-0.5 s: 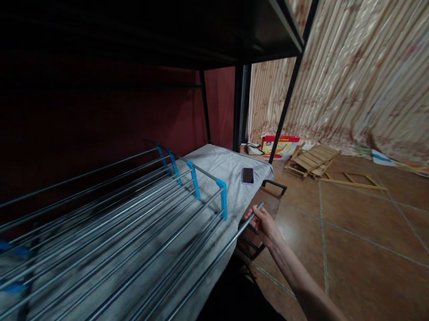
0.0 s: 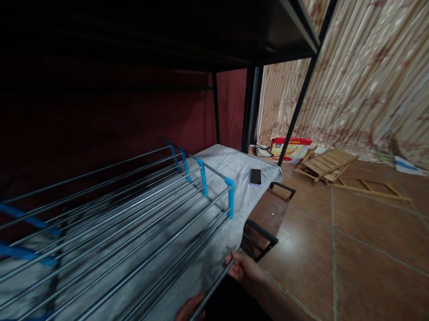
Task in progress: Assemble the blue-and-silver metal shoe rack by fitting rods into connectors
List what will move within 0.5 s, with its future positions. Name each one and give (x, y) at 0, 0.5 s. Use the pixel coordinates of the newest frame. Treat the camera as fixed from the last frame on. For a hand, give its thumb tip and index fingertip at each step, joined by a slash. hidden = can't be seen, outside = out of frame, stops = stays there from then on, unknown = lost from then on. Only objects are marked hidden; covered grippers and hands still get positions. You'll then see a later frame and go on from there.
right hand: (231, 251)/(231, 256) (212, 278)/(213, 297)

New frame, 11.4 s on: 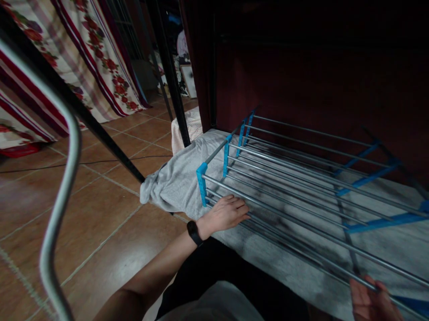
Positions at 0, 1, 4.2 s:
silver metal rod: (278, 237) (284, 235) (307, 263)
left hand: (250, 219)/(245, 215) (248, 215)/(248, 210) (233, 226)/(238, 229)
right hand: (378, 291)/(375, 287) (377, 289)/(372, 285) outside

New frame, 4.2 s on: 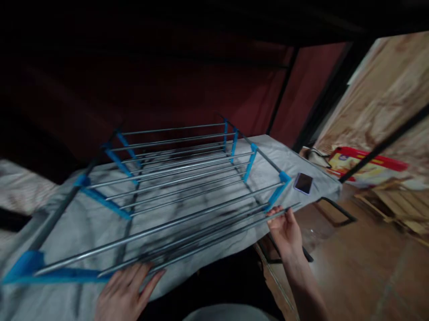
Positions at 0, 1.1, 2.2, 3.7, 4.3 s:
silver metal rod: (225, 238) hidden (204, 252) (202, 244) (220, 238)
left hand: (149, 280)/(162, 273) (178, 282)/(186, 266) (172, 269)/(181, 255) (175, 268)/(177, 258) unknown

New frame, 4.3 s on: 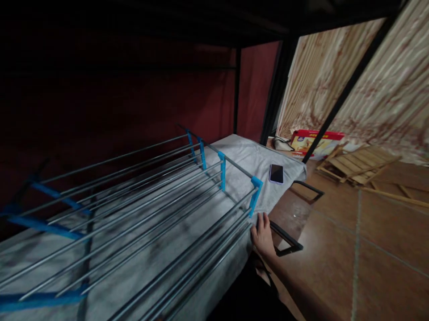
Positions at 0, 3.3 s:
silver metal rod: (213, 266) (195, 297)
right hand: (254, 226)/(255, 216) (245, 287)/(238, 280)

